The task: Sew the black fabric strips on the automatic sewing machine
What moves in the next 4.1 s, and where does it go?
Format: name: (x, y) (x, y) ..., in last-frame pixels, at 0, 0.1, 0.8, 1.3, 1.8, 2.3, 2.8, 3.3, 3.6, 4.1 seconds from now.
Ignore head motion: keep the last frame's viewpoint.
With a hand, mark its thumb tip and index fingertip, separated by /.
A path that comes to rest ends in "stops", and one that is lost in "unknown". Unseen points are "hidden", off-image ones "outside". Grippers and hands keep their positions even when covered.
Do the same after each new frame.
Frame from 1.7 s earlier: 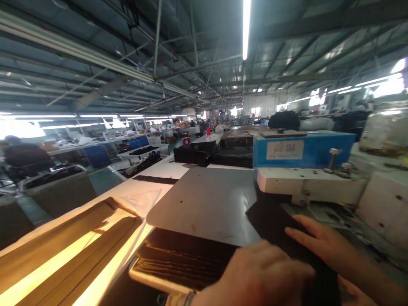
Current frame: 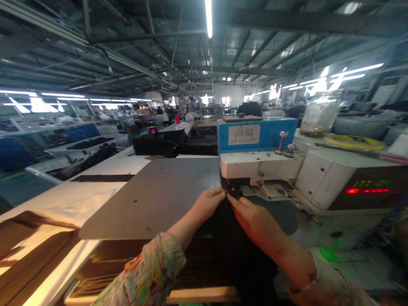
black fabric strip: (242, 251) (242, 251) (253, 246) (252, 243) (250, 238) (247, 233) (244, 227) (240, 219) (238, 214) (233, 202)
left hand: (226, 195)/(229, 200) (226, 194)/(227, 201) (231, 205)/(229, 199) (234, 207)/(229, 199) stops
right hand: (238, 209)/(226, 196) (238, 206)/(226, 195) (237, 194)/(231, 191) stops

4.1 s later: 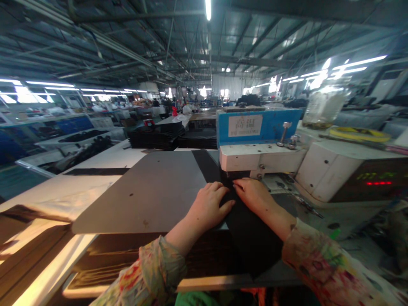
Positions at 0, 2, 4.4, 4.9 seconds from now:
black fabric strip: (232, 196) (203, 162) hidden hidden
black fabric strip: hidden hidden (188, 255) (174, 298)
left hand: (234, 203)/(231, 194) (212, 187)/(208, 183) (101, 279)/(119, 255) (109, 282)/(117, 277)
right hand: (236, 185)/(232, 184) (244, 201)/(237, 200) unknown

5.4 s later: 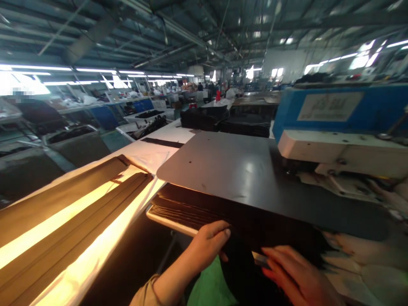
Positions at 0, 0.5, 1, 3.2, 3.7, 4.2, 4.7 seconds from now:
black fabric strip: (241, 268) (250, 279) (254, 289) hidden hidden hidden hidden
black fabric strip: hidden hidden hidden hidden hidden (357, 252) (315, 232)
left hand: (231, 231)/(232, 238) (242, 241)/(241, 256) (244, 257)/(247, 265) unknown
right hand: (274, 268)/(261, 255) (252, 245)/(245, 247) (256, 250)/(249, 254) unknown

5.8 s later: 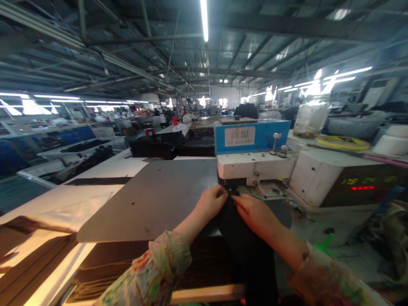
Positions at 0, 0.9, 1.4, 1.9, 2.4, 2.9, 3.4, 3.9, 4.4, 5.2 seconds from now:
black fabric strip: (247, 247) (254, 245) (251, 242) (250, 238) (246, 232) (242, 225) (239, 219) (234, 212) (225, 195) (207, 175)
left hand: (227, 197)/(228, 199) (231, 205)/(229, 199) (232, 207)/(229, 200) (232, 208)/(229, 200) (232, 208)/(229, 200) (232, 207)/(229, 201) (232, 207)/(229, 201) (232, 207)/(230, 201) (232, 208)/(230, 200) (222, 200)/(227, 197)
right hand: (239, 203)/(230, 201) (233, 192)/(228, 190) (232, 192)/(229, 190) (233, 193)/(230, 190) (232, 193)/(230, 190) (232, 193)/(230, 191) (232, 192)/(230, 192) (233, 192)/(231, 193) (233, 192)/(231, 193) (233, 191)/(233, 195)

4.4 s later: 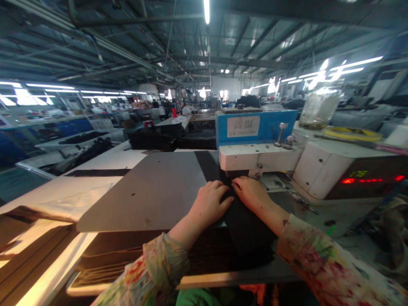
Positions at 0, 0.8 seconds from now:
black fabric strip: (226, 187) (208, 167)
left hand: (233, 199)/(231, 192) (223, 192)/(228, 188)

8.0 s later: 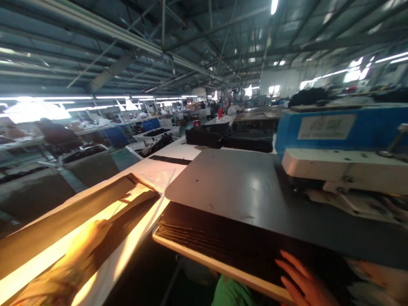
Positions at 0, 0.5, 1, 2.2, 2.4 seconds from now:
black fabric strip: hidden hidden (382, 264) (315, 251) (316, 252)

